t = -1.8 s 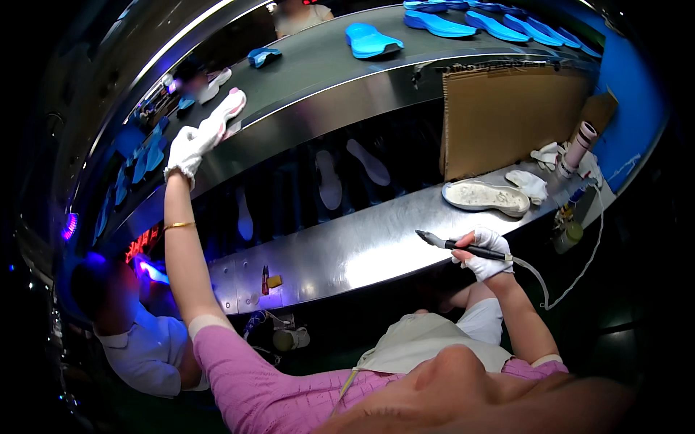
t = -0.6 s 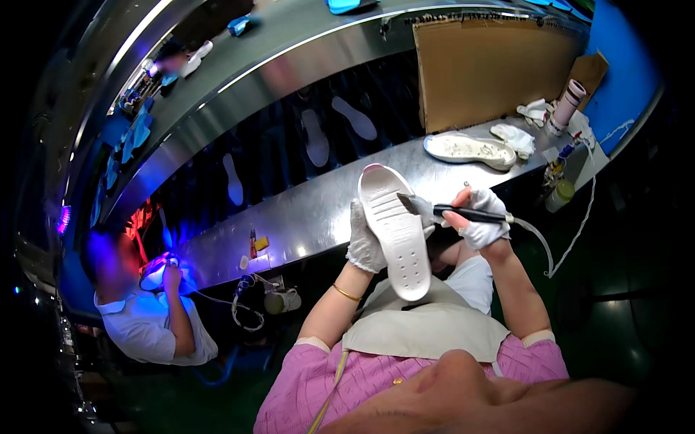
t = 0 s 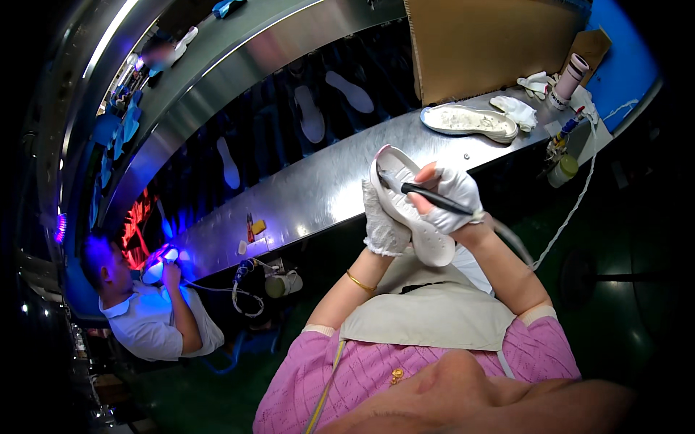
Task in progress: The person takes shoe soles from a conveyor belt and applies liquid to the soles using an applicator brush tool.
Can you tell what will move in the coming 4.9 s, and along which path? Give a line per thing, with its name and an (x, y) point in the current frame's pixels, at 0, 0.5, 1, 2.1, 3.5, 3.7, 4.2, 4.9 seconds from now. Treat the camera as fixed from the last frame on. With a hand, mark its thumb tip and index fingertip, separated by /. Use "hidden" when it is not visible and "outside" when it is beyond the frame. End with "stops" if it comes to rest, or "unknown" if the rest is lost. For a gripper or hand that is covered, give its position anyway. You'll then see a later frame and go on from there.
white sole with pink trim: (413, 209) (399, 212) (405, 210) (348, 144) (391, 144) (371, 125) (396, 187) (397, 183)
black applicator brush with hose: (426, 194) (424, 215) (441, 234) (442, 189) (438, 168) (455, 166) (454, 167) (439, 195)
left hand: (361, 179)/(397, 162) (351, 173)/(393, 164) (375, 196)/(412, 192) (301, 170)/(370, 119) (383, 119)/(392, 127) (343, 110)/(363, 109) (371, 174)/(401, 166) (359, 166)/(396, 153)
right hand: (411, 198)/(416, 184) (413, 222)/(414, 212) (425, 234)/(430, 225) (435, 196)/(437, 184) (431, 183)/(430, 180) (442, 182)/(443, 176) (436, 165)/(441, 161) (420, 202)/(421, 191)

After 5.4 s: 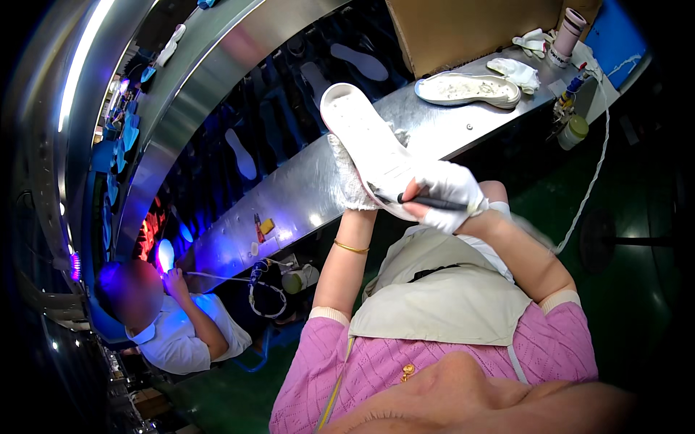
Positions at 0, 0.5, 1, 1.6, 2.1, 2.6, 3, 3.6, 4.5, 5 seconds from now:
white sole with pink trim: (372, 150) (373, 121) (356, 115) (356, 105) (404, 123) (415, 141) (414, 154) (409, 154) (394, 150) (400, 151)
black applicator brush with hose: (426, 201) (429, 194) (436, 177) (434, 204) (421, 184) (432, 170) (454, 161) (470, 123) (443, 129) (444, 147)
left hand: (329, 141)/(371, 119) (332, 145)/(369, 114) (315, 146)/(360, 109) (312, 125)/(358, 101) (365, 107)/(389, 109) (391, 123)/(409, 126) (390, 128)/(409, 132) (369, 144)/(417, 141) (352, 161)/(390, 140) (359, 162)/(395, 144)
right hand: (412, 207)/(411, 197) (416, 197)/(417, 187) (416, 192)/(417, 187) (419, 213)/(419, 203) (414, 202)/(408, 193) (425, 189)/(422, 185) (452, 180)/(446, 175) (452, 124)/(456, 121) (417, 133)/(419, 130) (422, 144)/(425, 140)

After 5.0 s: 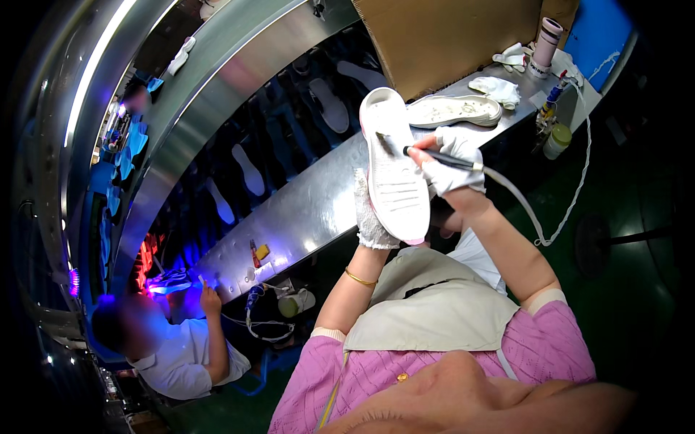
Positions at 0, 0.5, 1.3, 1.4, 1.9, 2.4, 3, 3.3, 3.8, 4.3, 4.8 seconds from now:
white sole with pink trim: (394, 165) (395, 167) (396, 172) (392, 172) (388, 175) (374, 162) (379, 164) (382, 173) (299, 132) outside outside
black applicator brush with hose: (432, 154) (436, 153) (428, 169) (427, 194) (455, 161) (448, 206) (422, 187) (425, 151) (468, 177) (471, 171) (454, 172)
left hand: (358, 176)/(390, 158) (358, 180)/(389, 160) (357, 180)/(394, 164) (353, 177)/(389, 162) (352, 173)/(396, 163) (340, 161)/(371, 145) (340, 171)/(375, 151) (340, 176)/(378, 157) (240, 144)/(307, 98) (261, 20)/(254, 9) (281, 107)/(289, 56)
right hand: (413, 153)/(416, 149) (416, 151)/(418, 151) (413, 174)/(418, 164) (414, 198)/(416, 186) (447, 167)/(441, 157) (433, 201)/(423, 193) (409, 203)/(409, 192) (416, 171)/(416, 161) (453, 190)/(461, 181) (459, 178)/(466, 168) (443, 181)/(450, 169)

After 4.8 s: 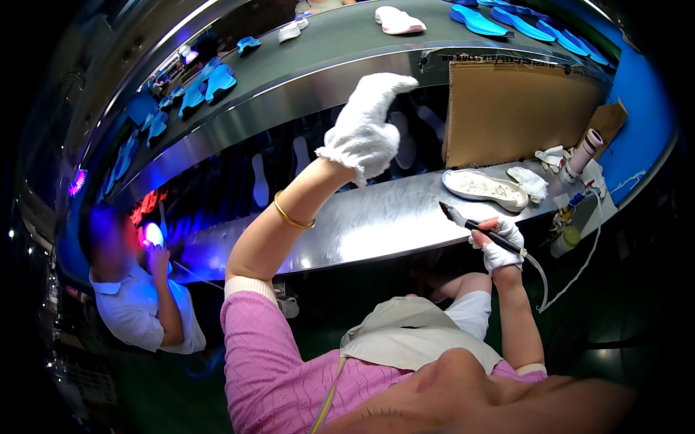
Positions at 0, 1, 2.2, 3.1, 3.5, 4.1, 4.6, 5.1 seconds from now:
black applicator brush with hose: (483, 230) (475, 237) (465, 276) (455, 268) (471, 244) (471, 246) (475, 241) (439, 253)
blue shoe sole: (219, 81) (219, 81) (219, 81) (219, 81) (219, 81) (216, 86) (300, 275) (378, 269)
left hand: (385, 122)/(411, 89) (363, 268)/(357, 238) (361, 267)/(353, 244) (361, 269)/(349, 242) (258, 131)/(235, 115) (239, 95)/(231, 91) (273, 152)/(289, 193) (340, 228)/(393, 227)
right hand: (472, 235)/(482, 227) (466, 238)/(469, 229) (497, 375)/(506, 301) (498, 374)/(498, 282) (479, 276)/(478, 244) (475, 260)/(478, 247) (467, 247)/(475, 242) (428, 254)/(433, 247)

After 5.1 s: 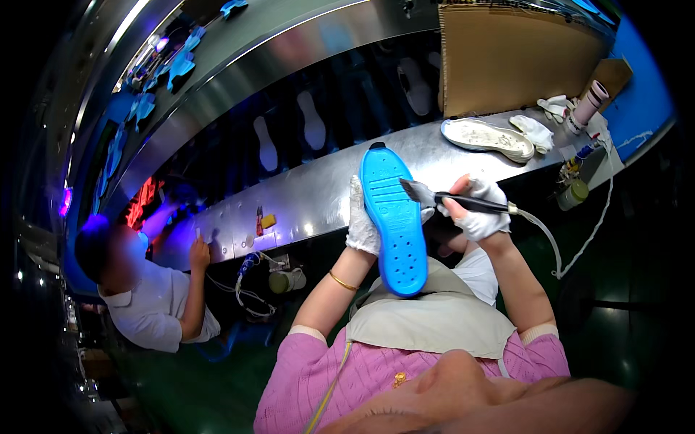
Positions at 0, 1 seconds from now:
black applicator brush with hose: (456, 200) (443, 210)
blue shoe sole: (395, 220) (415, 219)
left hand: (348, 179)/(404, 174) (367, 180)/(409, 172)
right hand: (445, 200)/(450, 194) (427, 219)/(429, 209)

